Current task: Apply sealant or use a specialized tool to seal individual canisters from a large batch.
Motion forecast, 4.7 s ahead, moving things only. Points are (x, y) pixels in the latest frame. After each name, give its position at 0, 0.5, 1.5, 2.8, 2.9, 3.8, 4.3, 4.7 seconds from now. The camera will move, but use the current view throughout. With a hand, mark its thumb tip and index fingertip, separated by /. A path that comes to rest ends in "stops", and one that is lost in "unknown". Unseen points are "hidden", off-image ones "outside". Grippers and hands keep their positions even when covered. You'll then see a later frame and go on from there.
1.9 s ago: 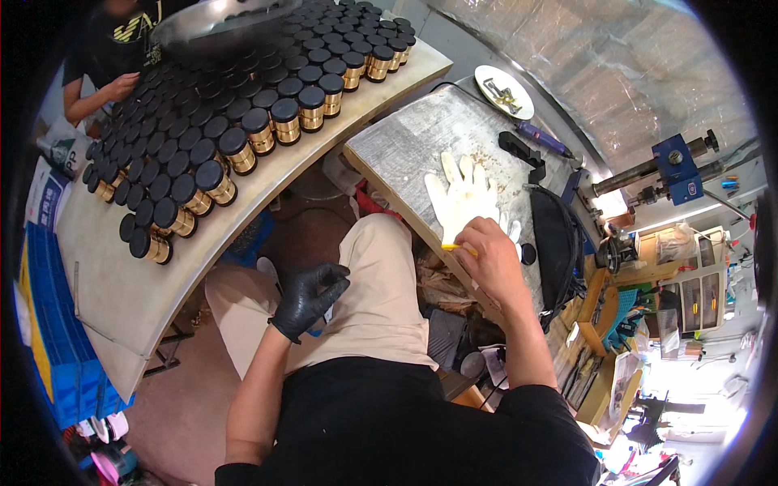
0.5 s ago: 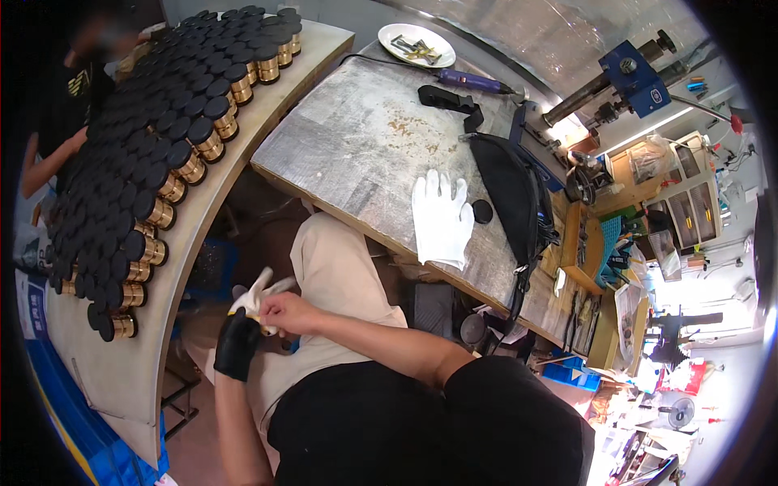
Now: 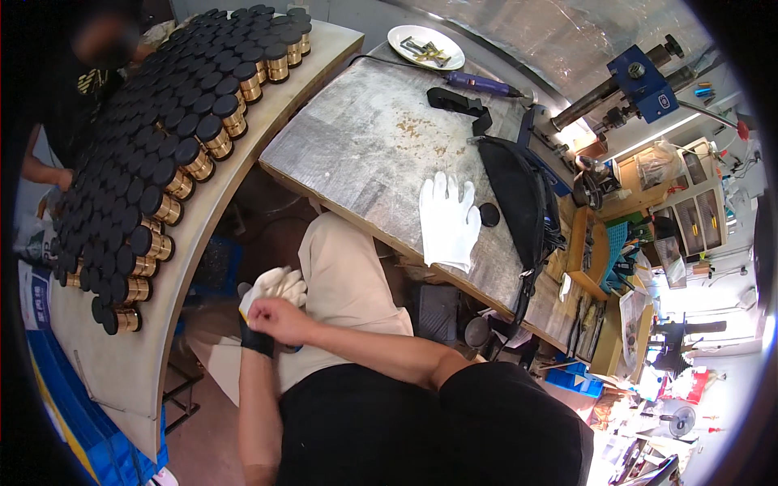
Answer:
loose black lid: (489, 215) (489, 215) (505, 207) hidden hidden hidden hidden hidden
left hand: (251, 291)/(272, 277) (249, 264)/(251, 243) (295, 356)/(302, 364) outside outside (232, 414)/(246, 427) (266, 331)/(269, 346) (295, 358)/(282, 355)
right hand: (252, 321)/(255, 320) (279, 355)/(275, 351) (512, 209)/(510, 185) (256, 340)/(239, 344) (254, 341)/(238, 345) (279, 342)/(263, 332) (292, 294)/(276, 280) (270, 289)/(259, 281)

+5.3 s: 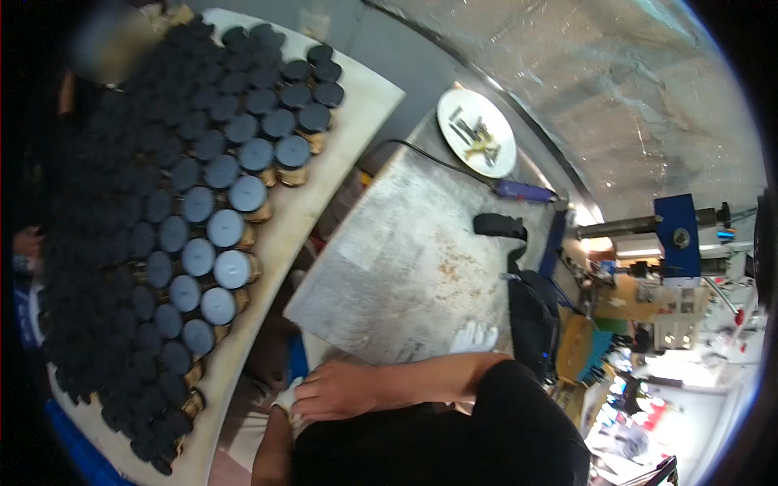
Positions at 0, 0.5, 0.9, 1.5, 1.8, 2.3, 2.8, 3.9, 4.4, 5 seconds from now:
purple electric capping tool: (525, 191) (525, 191) (525, 174) (573, 129) (454, 303) (379, 331) (420, 320) (337, 292) (347, 300) (292, 297)
L-shaped metal rod: outside outside outside outside outside (102, 429) (83, 378) (167, 462) (147, 470) (450, 332)
left hand: (301, 385)/(294, 383) (283, 378)/(279, 372) (278, 419)/(275, 407) (258, 456)/(256, 449) (171, 477)/(173, 485) (132, 442)/(131, 441) (101, 390)/(92, 375) (204, 454)/(183, 448) (205, 468)/(188, 464) (374, 402)/(372, 365)
right hand: (312, 418)/(305, 410) (353, 316)/(353, 311) (547, 184)/(540, 166) (574, 162)/(587, 130) (449, 356)/(395, 248) (381, 352)/(328, 297) (420, 347)/(382, 285) (343, 277)/(306, 264) (341, 291)/(307, 283) (285, 324)/(268, 309)

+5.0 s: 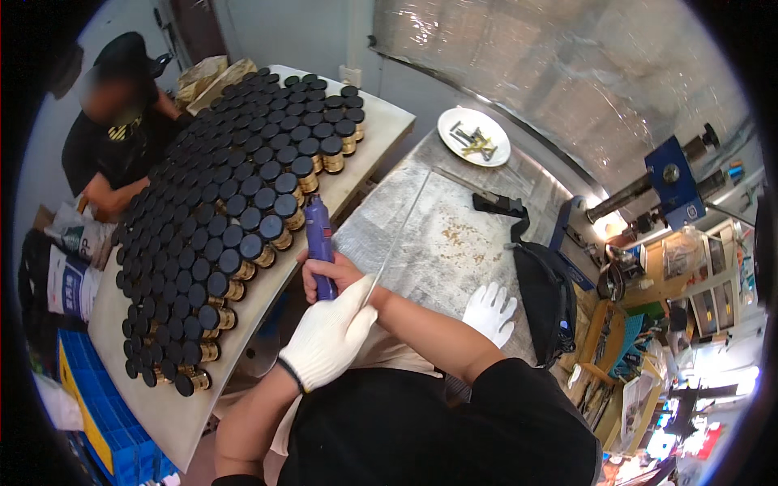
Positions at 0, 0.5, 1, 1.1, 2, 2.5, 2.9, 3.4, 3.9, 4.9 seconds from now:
purple electric capping tool: (320, 249) (308, 247) (323, 257) (311, 262) (329, 251) (338, 252) (334, 253) (340, 251) stops
L-shaped metal rod: (407, 219) (437, 198) (373, 223) stops
gold canister with black lids: (191, 383) (191, 383) (191, 383) (191, 383) (220, 381) (298, 347) (297, 348) (276, 357) (281, 340) (184, 420)
left hand: (365, 313)/(367, 282) (413, 240)/(406, 219) (335, 336)/(317, 324) (328, 336)/(314, 329) (240, 377)/(230, 370) (324, 352)/(311, 344) (324, 351)/(314, 350) (310, 358)/(294, 344) (295, 340)/(289, 326) (212, 407)/(198, 402)
right hand: (309, 262)/(300, 257) (302, 272)/(296, 270) (329, 238)/(305, 240) (312, 249)/(290, 252) (336, 218)/(318, 228) (341, 219)/(326, 229) (337, 222)/(324, 232) (354, 210)/(331, 222) stops

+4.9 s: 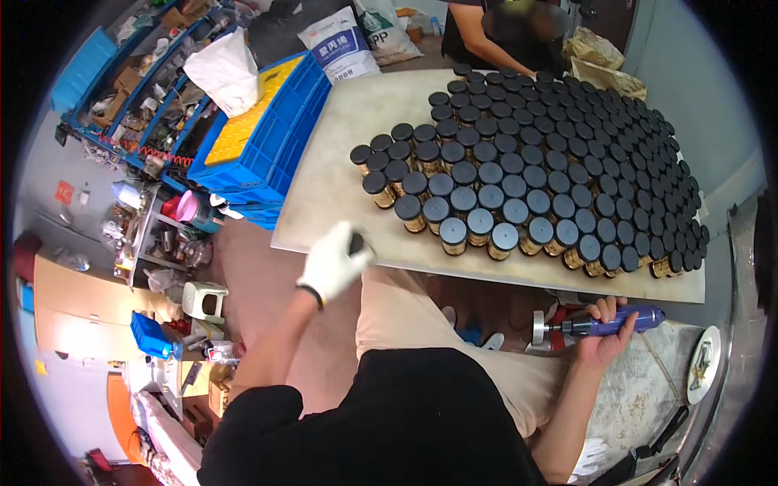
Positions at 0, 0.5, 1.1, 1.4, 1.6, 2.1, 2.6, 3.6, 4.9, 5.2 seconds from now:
gold canister with black lids: (355, 245) (395, 93) stops
gold canister with black lids: (362, 159) (362, 159) (352, 185) (363, 226) (485, 309) (522, 331) (516, 331) (517, 317) (388, 104) (388, 104)
gold canister with black lids: (378, 188) (378, 188) (378, 188) (378, 188) (378, 188) (378, 188) (378, 188) (378, 188) (381, 186) (360, 195)
left hand: (381, 263)/(373, 243) (365, 111)/(370, 116) (368, 199)/(366, 181) (372, 240)/(370, 221) (481, 330)/(481, 314) (524, 355)/(512, 339) (518, 355)/(511, 339) (519, 329)/(523, 308) (383, 190)/(370, 177) (370, 199)/(360, 189)

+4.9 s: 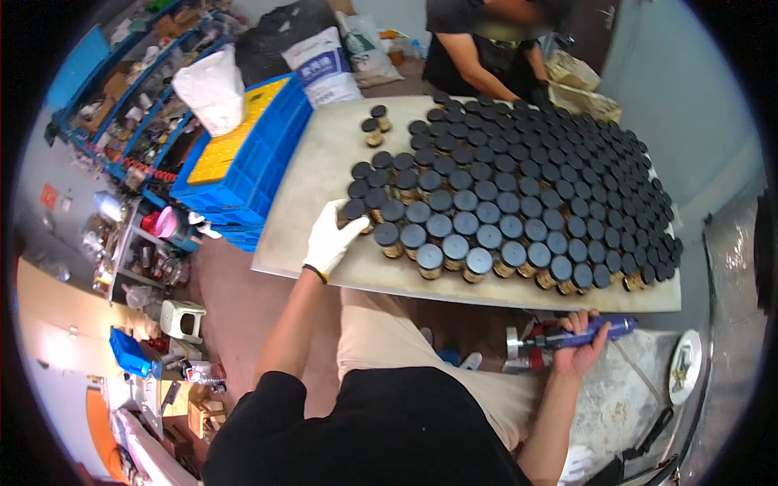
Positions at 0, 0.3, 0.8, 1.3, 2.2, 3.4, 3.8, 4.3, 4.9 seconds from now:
gold canister with black lids: (357, 215) (337, 224) (490, 347) (492, 351) (490, 340) (319, 181) (356, 145) stops
gold canister with black lids: (359, 191) (359, 191) (359, 191) (359, 191) (359, 191) (359, 191) (351, 197) (340, 208) (489, 346)
left hand: (358, 218)/(346, 205) (346, 227)/(336, 217) (492, 369)/(488, 351) (497, 371)/(489, 356) (492, 348)/(495, 331) (329, 186)/(319, 171) (346, 194)/(343, 184) (345, 210)/(339, 202) (491, 364)/(482, 356)

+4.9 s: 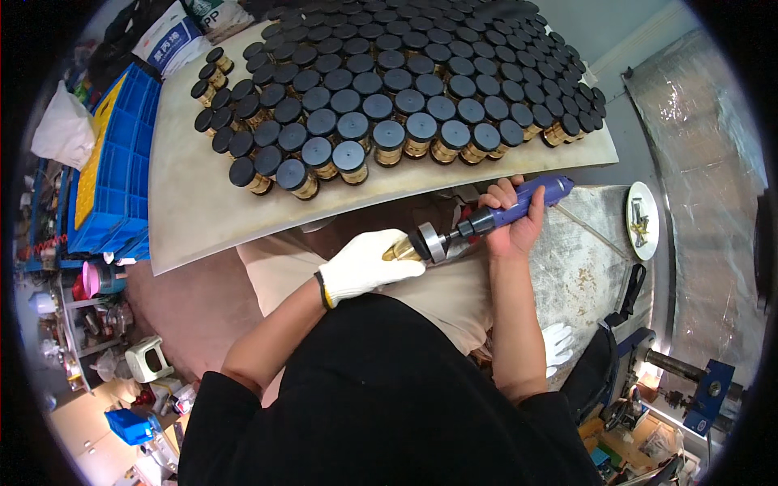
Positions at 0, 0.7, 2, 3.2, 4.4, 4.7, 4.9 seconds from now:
gold canister with black lids: (406, 249) (414, 252) (399, 244) (203, 108) stops
gold canister with black lids: (208, 123) (208, 123) (208, 123) (200, 142) (413, 249) (407, 253) (405, 248)
left hand: (420, 268)/(409, 262) (432, 277)/(417, 267) (410, 257)/(407, 233) (213, 143)/(211, 140) (430, 270)/(418, 266) (418, 273)/(412, 255) (406, 261)/(407, 234)

